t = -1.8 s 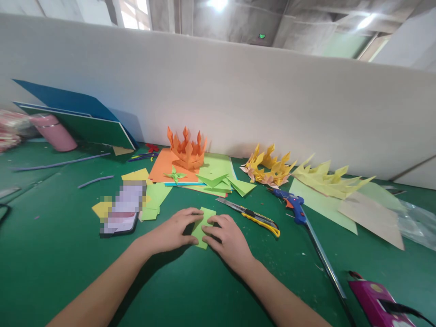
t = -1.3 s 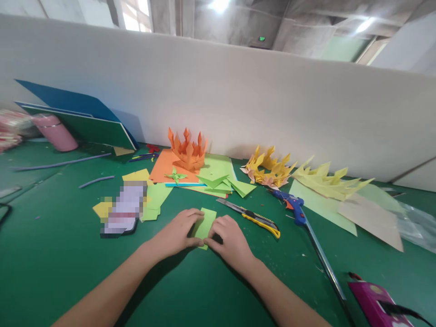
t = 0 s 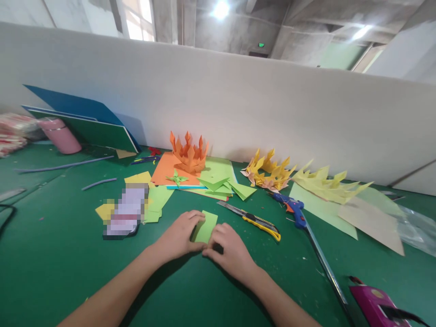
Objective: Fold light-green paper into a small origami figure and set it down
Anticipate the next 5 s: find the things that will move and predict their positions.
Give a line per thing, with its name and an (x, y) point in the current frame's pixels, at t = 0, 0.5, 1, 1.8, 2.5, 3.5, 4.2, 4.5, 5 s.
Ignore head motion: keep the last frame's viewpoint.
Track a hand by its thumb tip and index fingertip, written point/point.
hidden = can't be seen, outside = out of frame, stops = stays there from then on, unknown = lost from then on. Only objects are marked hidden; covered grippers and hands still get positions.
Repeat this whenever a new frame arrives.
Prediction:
light-green origami paper: (206, 228) (207, 231) (211, 232) (206, 214) (208, 217) stops
left hand: (204, 245)/(208, 223) (209, 241)/(205, 205) (211, 244)/(209, 210) (195, 215)/(195, 205) (195, 215)/(203, 211) (195, 230)/(199, 231) (198, 222)/(195, 227) (197, 223)/(194, 227) (196, 223)/(191, 229)
right hand: (202, 248)/(209, 251) (214, 228)/(211, 212) (230, 218)/(225, 208) (223, 221)/(219, 204) (223, 223)/(220, 226) (216, 236)/(211, 234) (219, 227)/(213, 226) (218, 229)/(207, 229) (218, 230)/(207, 230)

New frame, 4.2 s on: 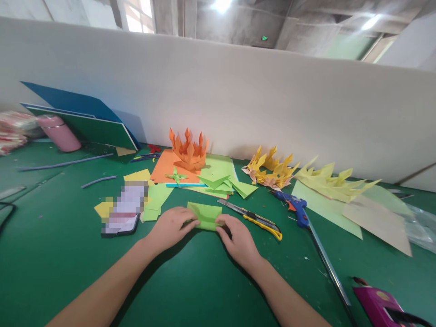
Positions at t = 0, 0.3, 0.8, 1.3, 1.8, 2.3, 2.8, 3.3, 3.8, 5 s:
left hand: (198, 221)/(195, 225) (197, 222)/(194, 225) (196, 222)/(191, 228) (193, 220)/(192, 224) (193, 221)/(192, 222) (188, 216)/(190, 223) (191, 229)/(205, 231) (189, 236)/(207, 235) (191, 236)/(207, 234) (185, 234)/(191, 244)
right hand: (219, 226)/(213, 225) (218, 228)/(207, 228) (218, 229)/(207, 229) (218, 229)/(206, 229) (217, 230)/(206, 230) (217, 234)/(207, 230) (215, 235)/(206, 231) (219, 229)/(215, 232) (220, 229)/(214, 232) (217, 234)/(215, 239)

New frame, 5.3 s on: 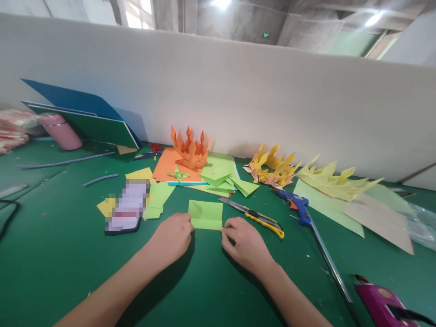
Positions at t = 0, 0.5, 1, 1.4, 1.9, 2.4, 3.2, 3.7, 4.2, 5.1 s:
light-green origami paper: (206, 215) (207, 215) (205, 213) (209, 221) (214, 228) stops
left hand: (183, 231)/(186, 243) (197, 219)/(198, 225) (206, 230)/(212, 235) (210, 243)/(219, 247) (209, 233)/(209, 237) (208, 232)/(204, 239) (210, 233)/(207, 241) (207, 233)/(208, 239) (209, 232)/(208, 238) (205, 232)/(197, 220)
right hand: (223, 231)/(222, 240) (219, 226)/(222, 232) (216, 223)/(216, 199) (224, 217)/(214, 205) (222, 222)/(212, 224) (217, 229)/(212, 233) (218, 231)/(213, 236) (217, 230)/(214, 237) (222, 231)/(214, 224) (232, 230)/(226, 234)

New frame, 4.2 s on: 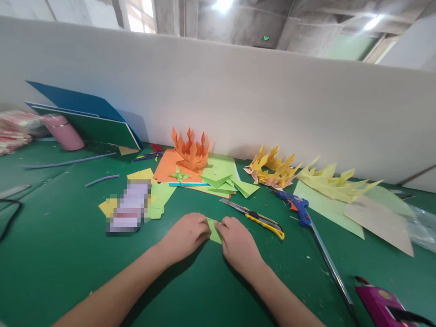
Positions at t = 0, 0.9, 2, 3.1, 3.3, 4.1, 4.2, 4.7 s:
light-green origami paper: (213, 230) (213, 229) (201, 237) (210, 227) (209, 226) (209, 234) (208, 234) (209, 225)
left hand: (209, 232)/(209, 239) (206, 233)/(197, 221) (205, 214)/(204, 214) (213, 225)/(214, 225) (210, 221)/(212, 209) (212, 222)/(212, 225) (212, 222)/(212, 226) (210, 214)/(207, 217)
right hand: (223, 232)/(214, 225) (232, 230)/(227, 235) (214, 238)/(197, 236) (212, 230)/(215, 238) (215, 227)/(218, 221) (214, 226)/(220, 232) (214, 228)/(219, 232) (216, 226)/(219, 225)

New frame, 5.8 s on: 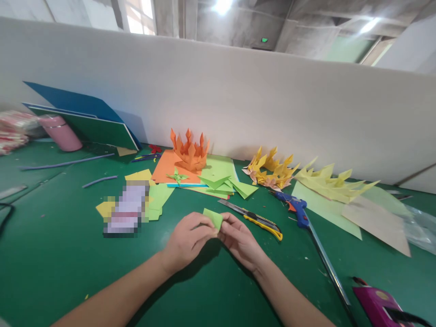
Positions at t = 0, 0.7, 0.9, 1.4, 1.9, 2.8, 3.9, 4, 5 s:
light-green origami paper: (213, 220) (214, 222) (214, 224) (215, 225) (208, 226) (207, 228) (208, 219) (209, 219) (212, 216)
left hand: (212, 232)/(218, 238) (213, 234)/(219, 239) (215, 235)/(220, 241) (214, 234)/(220, 241) (205, 216)/(204, 222) (209, 213)/(200, 222) (215, 231)/(216, 226) (214, 231)/(215, 226) (208, 220)/(201, 216)
right hand: (223, 224)/(220, 219) (223, 222)/(216, 217) (219, 225)/(215, 220) (219, 224)/(216, 222) (216, 227)/(215, 224) (214, 226)/(218, 232) (214, 225)/(216, 229) (214, 225)/(216, 230) (216, 223)/(219, 223)

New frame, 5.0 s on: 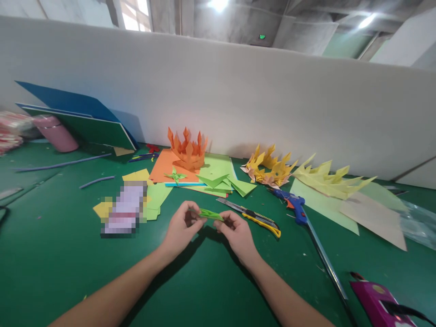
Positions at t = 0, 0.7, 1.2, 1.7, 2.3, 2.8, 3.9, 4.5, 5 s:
left hand: (206, 219)/(199, 215) (202, 220)/(204, 220) (208, 219)/(202, 224) (208, 219)/(197, 215) (209, 219)/(205, 219) (211, 223)/(206, 217) (211, 219)/(204, 220) (212, 221)/(203, 212) (215, 224)/(206, 217)
right hand: (214, 222)/(218, 222) (215, 223)/(217, 220) (214, 220)/(217, 221) (215, 218)/(223, 221) (215, 218)/(223, 220) (216, 219)/(219, 219) (223, 215)/(223, 216) (220, 217)/(220, 217) (215, 221)/(218, 215)

